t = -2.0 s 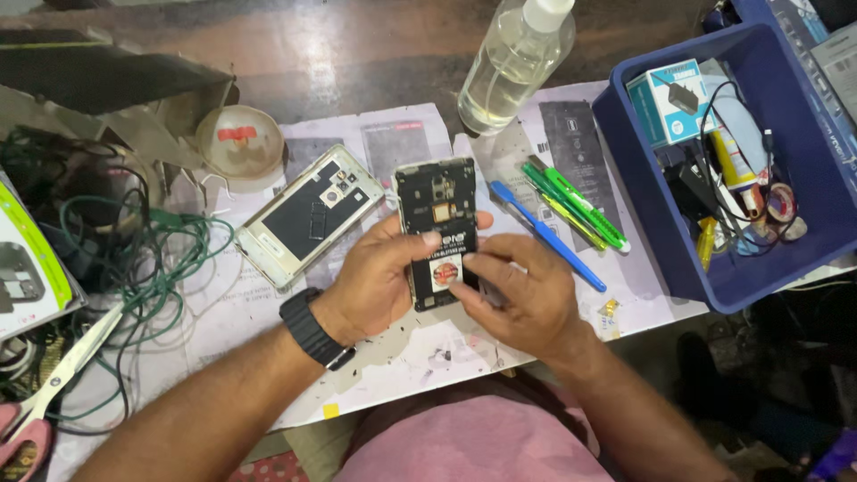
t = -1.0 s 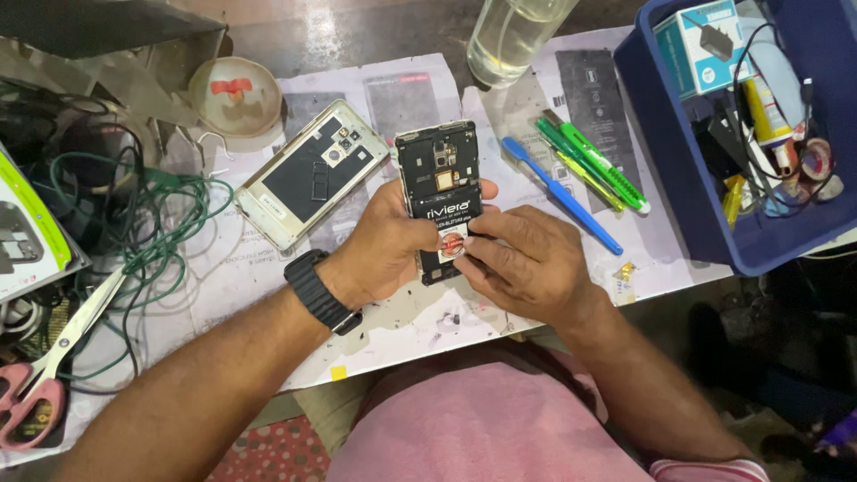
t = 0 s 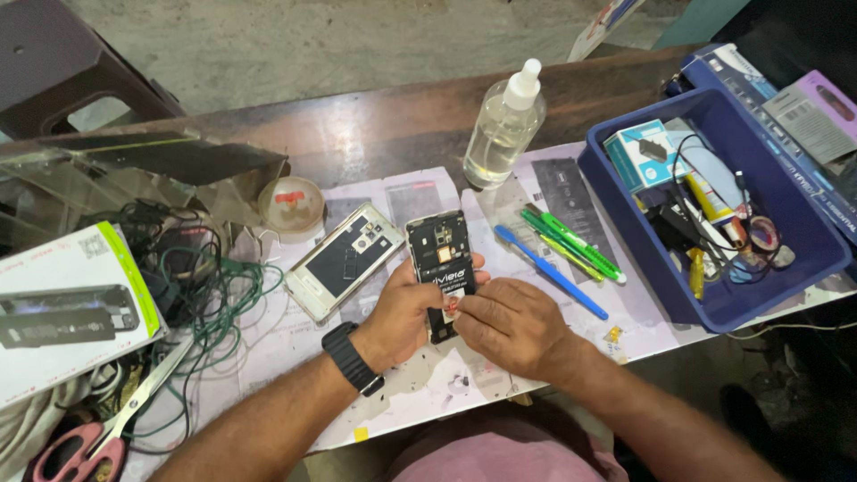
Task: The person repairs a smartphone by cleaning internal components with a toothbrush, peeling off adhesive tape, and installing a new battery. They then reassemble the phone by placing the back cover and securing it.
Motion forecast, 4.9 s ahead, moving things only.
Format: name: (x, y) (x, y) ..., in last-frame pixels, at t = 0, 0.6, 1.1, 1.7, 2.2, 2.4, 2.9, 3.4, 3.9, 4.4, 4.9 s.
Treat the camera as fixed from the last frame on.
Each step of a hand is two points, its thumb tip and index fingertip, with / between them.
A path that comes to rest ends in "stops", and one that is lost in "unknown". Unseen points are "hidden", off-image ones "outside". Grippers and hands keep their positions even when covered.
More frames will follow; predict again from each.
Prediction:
black smartphone with exposed battery: (443, 276) (439, 273) (439, 269) (448, 274) (453, 278) (453, 279) (451, 280) (453, 282) (454, 284) stops
left hand: (446, 302)/(473, 258) (462, 280)/(471, 262) (460, 288)/(471, 261) (464, 296)/(483, 266) (472, 305)/(479, 282) (474, 306)/(480, 282) (472, 299)/(476, 285) (468, 295)/(479, 279) stops
right hand: (466, 323)/(463, 316) (459, 320)/(456, 316) (459, 316)/(457, 312) (483, 281)/(495, 265) (482, 293)/(491, 268) (483, 296)/(492, 272) (481, 290)/(487, 274) (490, 285)/(486, 274) stops

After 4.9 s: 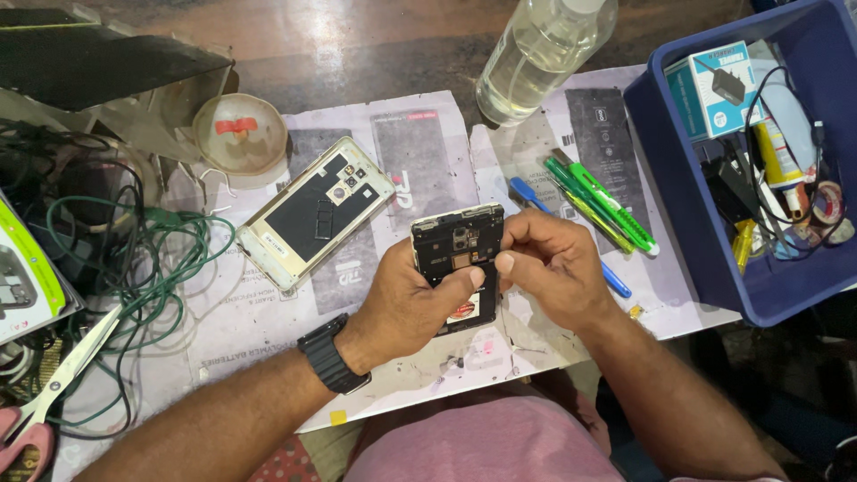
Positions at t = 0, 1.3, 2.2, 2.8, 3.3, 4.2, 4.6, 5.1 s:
left hand: (479, 276)/(491, 257) (478, 277)/(483, 253) (470, 268)/(473, 240) (459, 275)/(464, 214) (467, 273)/(467, 218) (473, 278)/(464, 222) (467, 271)/(452, 217) (466, 277)/(453, 214)
right hand: (505, 261)/(498, 254) (496, 257)/(498, 253) (504, 252)/(496, 247) (507, 274)/(495, 258) (501, 271)/(489, 255) (496, 262)/(504, 263) (496, 276)/(495, 264) (494, 264)/(490, 263)

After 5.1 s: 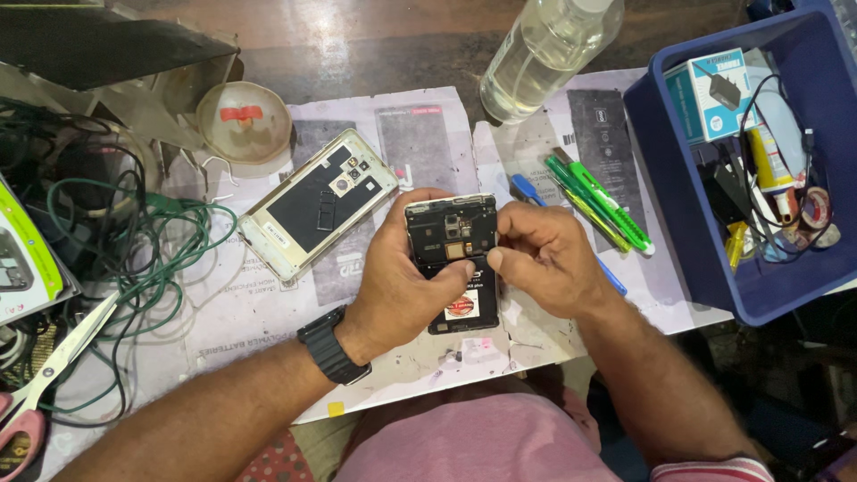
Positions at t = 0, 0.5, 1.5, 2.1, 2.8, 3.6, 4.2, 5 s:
left hand: (468, 267)/(456, 205) (470, 269)/(454, 206) (455, 257)/(397, 162) (465, 260)/(412, 159) (471, 259)/(422, 156) (469, 264)/(421, 155) (453, 259)/(413, 160) (461, 259)/(409, 162)
right hand: (495, 256)/(491, 255) (493, 258)/(490, 257) (488, 266)/(474, 256) (493, 264)/(483, 261) (487, 270)/(486, 265) (492, 267)/(482, 266) (484, 261)/(473, 257) (482, 258)/(465, 252)

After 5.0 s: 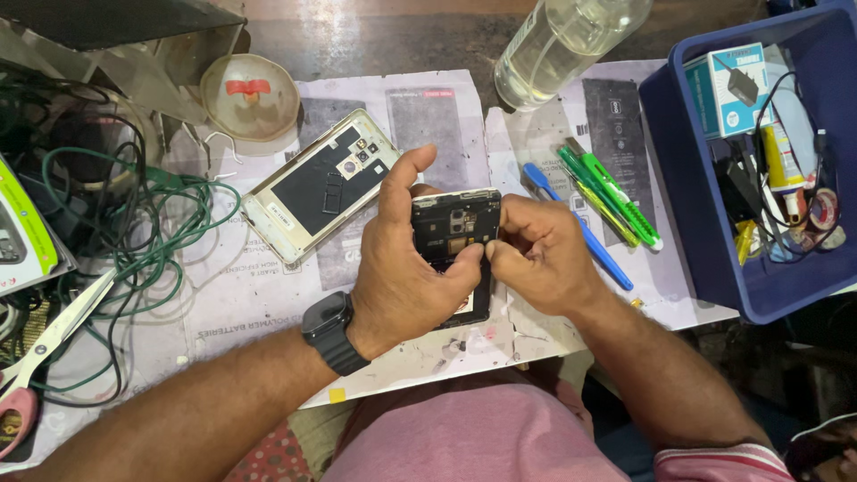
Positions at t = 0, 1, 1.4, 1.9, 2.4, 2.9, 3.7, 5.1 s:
black smartphone with exposed battery: (455, 258) (451, 259) (456, 255) (450, 254) (454, 252) (473, 244) (475, 254) (478, 261)
left hand: (472, 249)/(425, 147) (476, 249)/(425, 147) (473, 249)/(435, 159) (469, 246)/(430, 160) (468, 244)/(431, 174) (471, 227)/(461, 142) (468, 232)/(480, 179) (462, 243)/(483, 190)
right hand: (492, 250)/(475, 242) (494, 257)/(491, 258) (495, 252)/(485, 250) (487, 250)/(481, 245) (487, 254)/(482, 242) (491, 250)/(467, 221) (489, 258)/(468, 232) (484, 262)/(479, 245)

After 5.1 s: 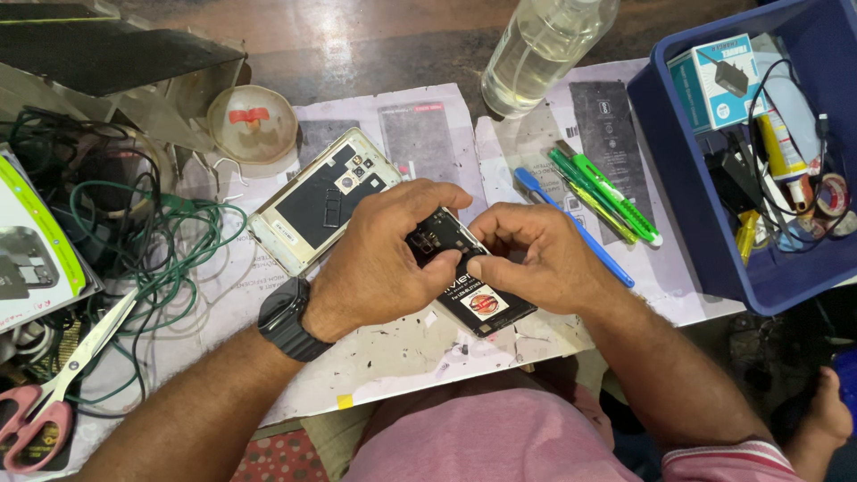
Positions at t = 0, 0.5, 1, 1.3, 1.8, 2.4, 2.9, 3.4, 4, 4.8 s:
left hand: (447, 254)/(463, 203) (448, 255)/(461, 204) (450, 254)/(462, 208) (450, 255)/(461, 209) (455, 259)/(462, 217) (440, 244)/(449, 207) (444, 254)/(444, 215) (454, 260)/(438, 223) stops

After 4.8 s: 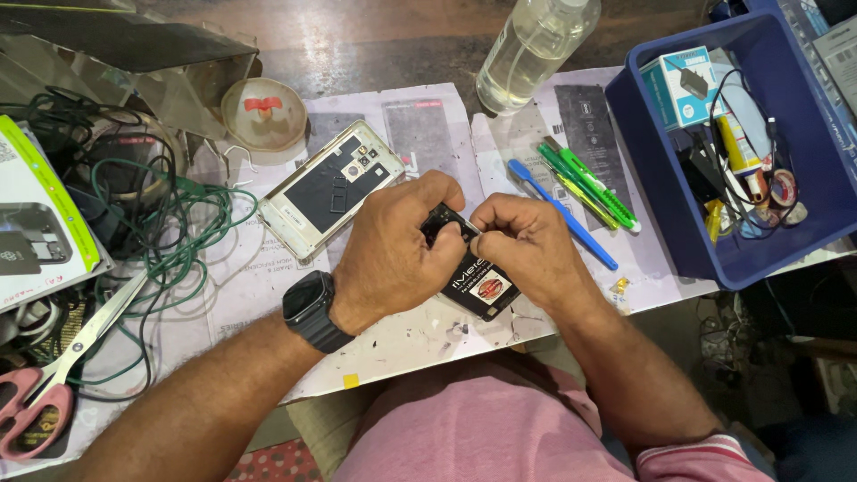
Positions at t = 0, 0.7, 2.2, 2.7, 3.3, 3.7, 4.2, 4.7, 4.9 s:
black smartphone with exposed battery: (467, 261) (466, 264) (465, 263) (472, 241) (466, 212) (464, 215) (464, 222) stops
left hand: (450, 229)/(451, 207) (447, 230)/(448, 209) (446, 224)/(447, 202) (442, 192)/(432, 140) (458, 212)/(463, 175) (461, 212)/(461, 173) (364, 181)/(350, 152) (294, 156)/(301, 145) (299, 152)/(306, 149)
right hand: (481, 244)/(473, 243) (478, 248)/(470, 244) (483, 251)/(463, 240) (505, 250)/(487, 238) (498, 239)/(493, 219) (496, 242)/(486, 217) (489, 243)/(486, 198) (489, 241)/(497, 176) (489, 248)/(493, 188)

